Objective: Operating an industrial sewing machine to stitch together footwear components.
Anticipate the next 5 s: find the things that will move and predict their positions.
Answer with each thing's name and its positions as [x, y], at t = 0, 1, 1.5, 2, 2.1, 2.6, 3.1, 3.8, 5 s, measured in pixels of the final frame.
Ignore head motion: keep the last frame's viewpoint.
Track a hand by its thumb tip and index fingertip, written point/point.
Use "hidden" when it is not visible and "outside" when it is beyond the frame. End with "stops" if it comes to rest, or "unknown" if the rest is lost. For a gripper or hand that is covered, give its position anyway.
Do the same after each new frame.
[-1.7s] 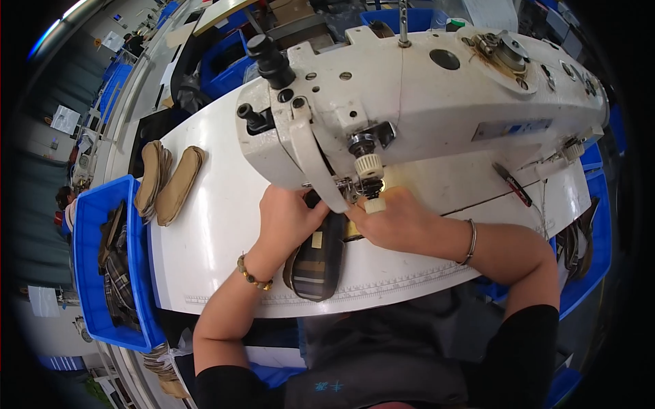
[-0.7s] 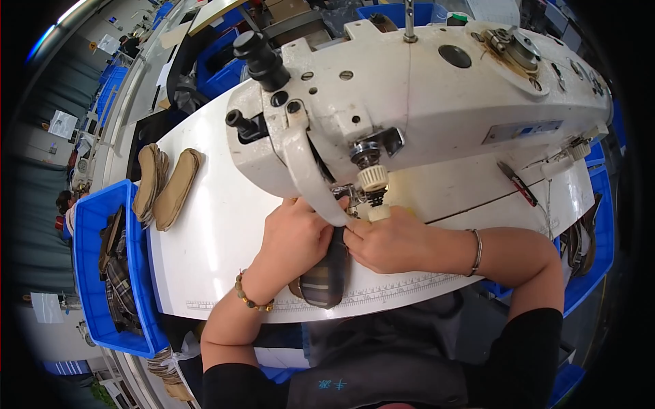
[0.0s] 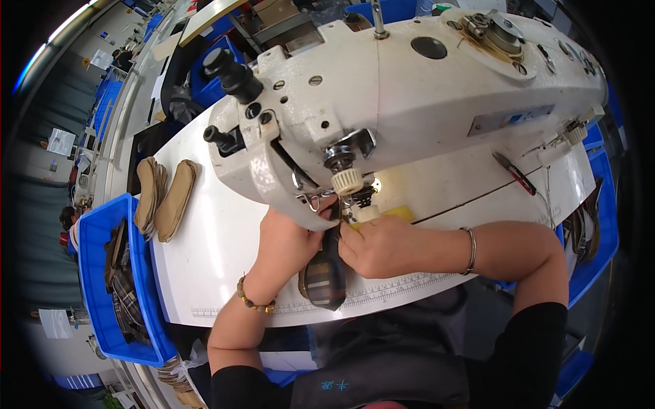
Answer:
dark plaid fabric shoe piece: [324, 261] [337, 259] [339, 253] [343, 244] [343, 244] [338, 228] [333, 220] [330, 216] [318, 206]
left hand: [323, 215]/[328, 202] [320, 266]/[339, 227] [330, 278]/[344, 236] [330, 266]/[349, 239] [331, 265]/[350, 238] [331, 255]/[344, 222] [333, 258]/[343, 228] [330, 261]/[345, 227] [312, 221]/[306, 210]
right hand: [356, 255]/[356, 244] [367, 269]/[367, 252] [368, 272]/[363, 249] [372, 286]/[386, 276] [370, 284]/[387, 277] [373, 271]/[378, 261] [369, 277]/[374, 269] [363, 264]/[367, 251] [361, 222]/[358, 214]

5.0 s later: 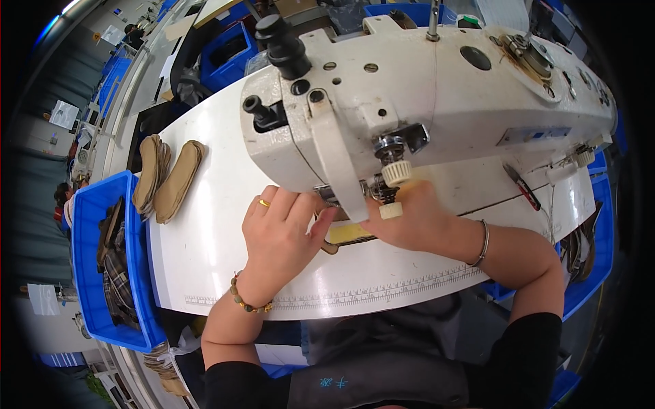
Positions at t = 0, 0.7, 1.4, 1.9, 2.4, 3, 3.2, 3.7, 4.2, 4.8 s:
dark plaid fabric shoe piece: [327, 199] [337, 204] [342, 210] [340, 209] [343, 213] [333, 200] [335, 200] [342, 201] stops
left hand: [320, 214]/[316, 203] [338, 215]/[328, 216] [344, 215]/[336, 203] [343, 215]/[336, 202] [340, 213]/[345, 200] [343, 202]/[339, 184] [344, 202]/[337, 183] [349, 201]/[347, 188] stops
right hand: [369, 220]/[366, 212] [369, 213]/[365, 208] [377, 226]/[380, 223] [374, 235]/[376, 231] [375, 234]/[377, 232] [375, 221]/[356, 199] [372, 214]/[369, 203] [371, 212]/[361, 201] [379, 222]/[359, 205] [374, 215]/[360, 198]

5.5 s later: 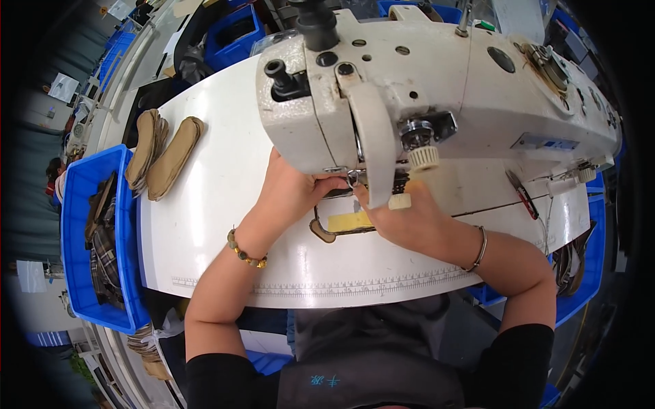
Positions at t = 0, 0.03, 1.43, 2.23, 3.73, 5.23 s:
dark plaid fabric shoe piece: [336, 190] [336, 190] hidden [292, 186] [284, 182] [288, 195]
left hand: [339, 189]/[340, 174] [339, 189]/[339, 174] [332, 180]/[333, 163] [332, 185]/[324, 165] [336, 174]/[328, 162] [319, 200]/[332, 193]
right hand: [375, 208]/[361, 188] [374, 207]/[363, 189] [370, 218]/[377, 216] [363, 229]/[370, 227] [358, 231]/[361, 226] [359, 230]/[363, 226]

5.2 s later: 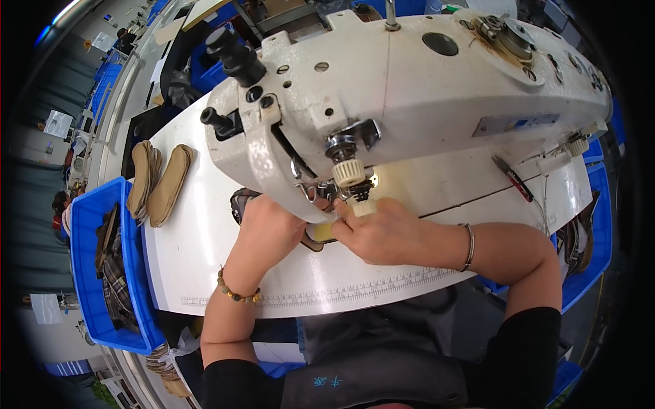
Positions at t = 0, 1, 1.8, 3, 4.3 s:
dark plaid fabric shoe piece: [278, 208] [276, 188] [259, 192] [248, 185] [265, 187]
round dark waste bin: hidden hidden [446, 235] [439, 262] [445, 258]
left hand: [309, 209]/[320, 201] [271, 189]/[284, 188] [258, 190]/[269, 189] [247, 183]/[258, 182] [265, 184]/[276, 184]
right hand: [351, 234]/[353, 230] [450, 235]/[449, 237] [447, 244]/[443, 244] [444, 290]/[443, 291] [456, 293]/[455, 295]

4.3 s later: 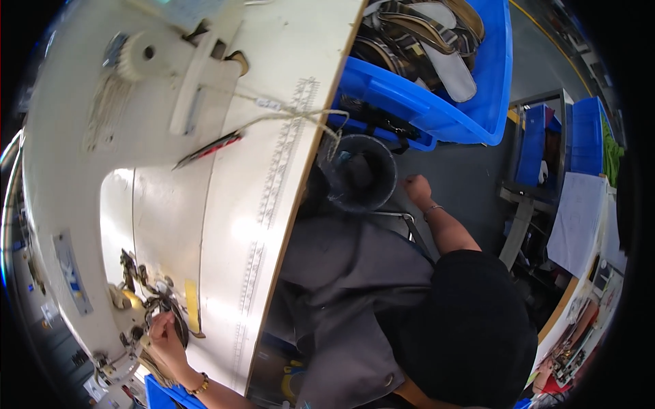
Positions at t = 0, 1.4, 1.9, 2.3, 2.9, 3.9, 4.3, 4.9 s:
dark plaid fabric shoe piece: [169, 322] [180, 328] [183, 328] [180, 330] [181, 320] [179, 318] [177, 314] [179, 322]
left hand: [168, 320]/[170, 315] [189, 303]/[184, 302] [190, 303]/[187, 305] [186, 302]/[182, 306] [330, 324]/[330, 314] [320, 305]/[316, 303] [281, 387]/[276, 382] outside
right hand: [401, 183]/[404, 184] [211, 294]/[194, 295] [213, 292]/[200, 293] [208, 292]/[198, 291] [202, 289]/[197, 285] [200, 287]/[199, 284] [199, 288]/[193, 282] [201, 290]/[190, 287]

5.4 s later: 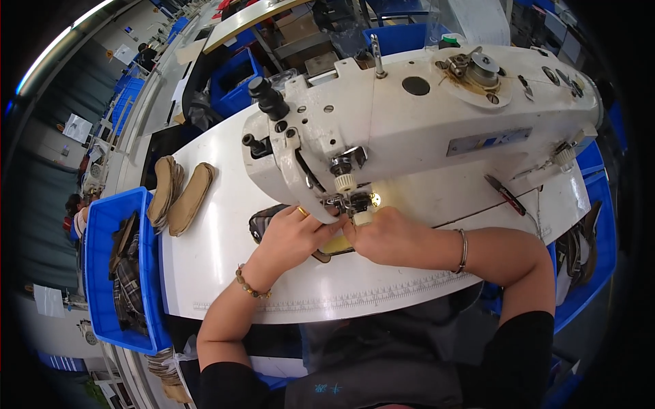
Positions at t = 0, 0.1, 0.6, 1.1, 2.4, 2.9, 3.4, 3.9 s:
dark plaid fabric shoe piece: [290, 223] [289, 220] [289, 221] [289, 224] [290, 229] [292, 232] [305, 245] [310, 256]
left hand: [323, 233]/[336, 220] [323, 232]/[334, 221] [326, 225]/[338, 219] [307, 217]/[324, 208] [325, 228]/[334, 220] [329, 223]/[328, 219] [324, 223]/[330, 216] [329, 225]/[330, 218]
right hand: [364, 240]/[350, 224] [365, 243]/[361, 236] [366, 243]/[363, 236] [374, 242]/[350, 226] [367, 242]/[368, 238] [369, 243]/[375, 241] [366, 242]/[373, 241] [365, 236]/[363, 230]

